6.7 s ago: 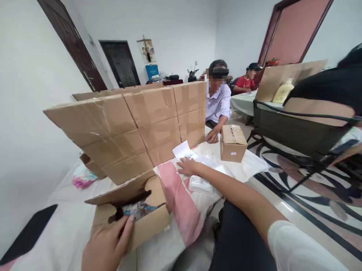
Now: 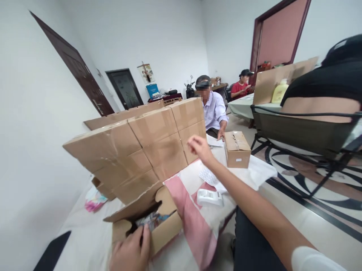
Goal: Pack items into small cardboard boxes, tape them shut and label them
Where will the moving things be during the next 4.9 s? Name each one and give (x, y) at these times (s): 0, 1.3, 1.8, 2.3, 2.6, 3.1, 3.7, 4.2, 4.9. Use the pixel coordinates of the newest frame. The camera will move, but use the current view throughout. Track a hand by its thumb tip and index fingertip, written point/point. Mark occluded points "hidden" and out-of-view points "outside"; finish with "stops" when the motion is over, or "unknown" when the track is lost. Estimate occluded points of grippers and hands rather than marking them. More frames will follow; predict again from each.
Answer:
long cardboard box with packed items: (146, 224) (149, 238) (146, 237) (150, 230) (151, 230) (153, 226) (149, 236) stops
left hand: (143, 234)/(147, 232) (149, 237)/(152, 236) outside/(134, 259) (132, 227)/(130, 204) (144, 236)/(149, 217) (156, 234)/(155, 214) (228, 240)/(221, 211) (215, 204)/(204, 187) (212, 203)/(203, 185)
right hand: (189, 144)/(190, 148) (174, 223)/(166, 214) (199, 173)/(200, 167) (216, 164)/(215, 166) (216, 173)/(216, 177) (208, 188)/(214, 193) (207, 186)/(212, 192) (200, 184)/(207, 194) (207, 192)/(210, 194)

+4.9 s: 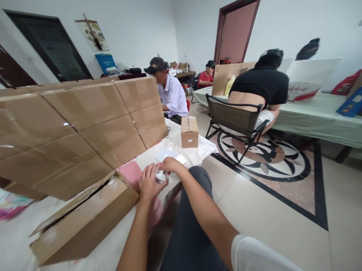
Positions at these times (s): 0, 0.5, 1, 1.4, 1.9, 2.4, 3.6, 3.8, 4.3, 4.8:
long cardboard box with packed items: (88, 220) (88, 220) (88, 220) (88, 220) (88, 220) (88, 220) (88, 220) (88, 220) (72, 222) (60, 231)
white tape dispenser: (160, 175) (158, 174) (159, 174) (159, 174) (158, 172) (153, 174) (153, 171) (148, 174) (150, 171) (150, 171)
strip of clear tape: hidden hidden hidden hidden hidden hidden (145, 184) (97, 229) (24, 240) (37, 245)
left hand: (165, 178)/(157, 165) (164, 178)/(157, 164) (166, 177)/(158, 165) (165, 178)/(158, 165) (161, 176)/(156, 165) (152, 176)/(154, 171) (145, 199)/(146, 198) (84, 231)/(86, 230) outside/(16, 248) outside/(19, 243)
right hand: (159, 169)/(162, 171) (160, 170)/(163, 169) (164, 174)/(166, 171) (164, 174)/(165, 173) (163, 172)/(166, 173) (153, 172)/(159, 177) (155, 168)/(157, 172) (141, 174)/(139, 166) (101, 191)/(90, 192) (100, 194)/(90, 193)

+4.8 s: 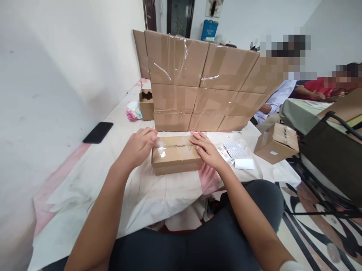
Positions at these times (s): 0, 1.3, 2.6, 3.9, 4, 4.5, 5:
sheet of small sticker labels: (236, 150) (236, 150) (202, 146) (188, 197) (195, 192) (196, 186) (194, 183)
left hand: (156, 135)/(157, 144) (165, 148)/(164, 138) (182, 153)/(177, 138) (198, 174)/(201, 166) (197, 173)/(200, 167) (198, 172)/(196, 164) (194, 165)/(192, 157)
right hand: (196, 146)/(189, 141) (214, 137)/(210, 130) (204, 166)/(210, 145) (200, 177)/(197, 184) (200, 177)/(199, 184) (201, 176)/(197, 183) (202, 175)/(194, 177)

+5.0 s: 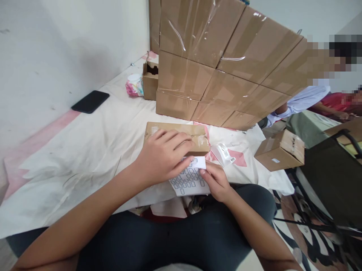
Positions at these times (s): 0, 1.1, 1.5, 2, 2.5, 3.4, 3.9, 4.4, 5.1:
long cardboard box with packed items: (176, 140) (184, 145) (186, 139) (196, 142) (176, 148) (179, 150) (178, 154) (178, 153) (203, 166)
sheet of small sticker labels: (189, 178) (245, 147) (257, 140) (257, 140) (257, 140) (257, 140) (257, 140) (241, 135) (216, 136)
small white sticker label: hidden hidden (198, 163) (203, 168) (207, 144) hidden hidden hidden hidden
left hand: (193, 159)/(193, 149) (184, 146)/(178, 145) (193, 160)/(188, 152) (197, 162)/(197, 156) (164, 129)/(164, 127) (169, 130)/(166, 128) (169, 133)/(166, 130) (169, 135)/(166, 129) (159, 134)/(163, 126)

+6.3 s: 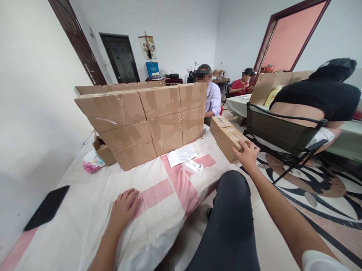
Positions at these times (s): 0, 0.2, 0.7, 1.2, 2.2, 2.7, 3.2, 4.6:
long cardboard box with packed items: (233, 144) (235, 143) (238, 142) (238, 139) (232, 135) (223, 131) (214, 129) hidden
small open cardboard box: (104, 151) (104, 151) (104, 151) (104, 151) (104, 151) (104, 151) (104, 151) (57, 155)
pink and light-blue soft packet: (93, 162) (93, 162) (93, 162) (93, 162) (93, 162) (93, 162) (93, 162) (28, 179)
left hand: (137, 198)/(139, 194) (138, 198)/(139, 194) (138, 198)/(139, 194) (138, 198)/(139, 194) (139, 198)/(139, 194) (139, 197)/(139, 194) (99, 182)/(98, 181) (36, 180)/(27, 184)
right hand: (235, 148)/(239, 143) (236, 146)/(240, 141) (241, 145)/(245, 139) (243, 142)/(245, 137) (235, 138)/(237, 133) (228, 133)/(228, 129) (199, 126)/(196, 116) (66, 167)/(66, 167)

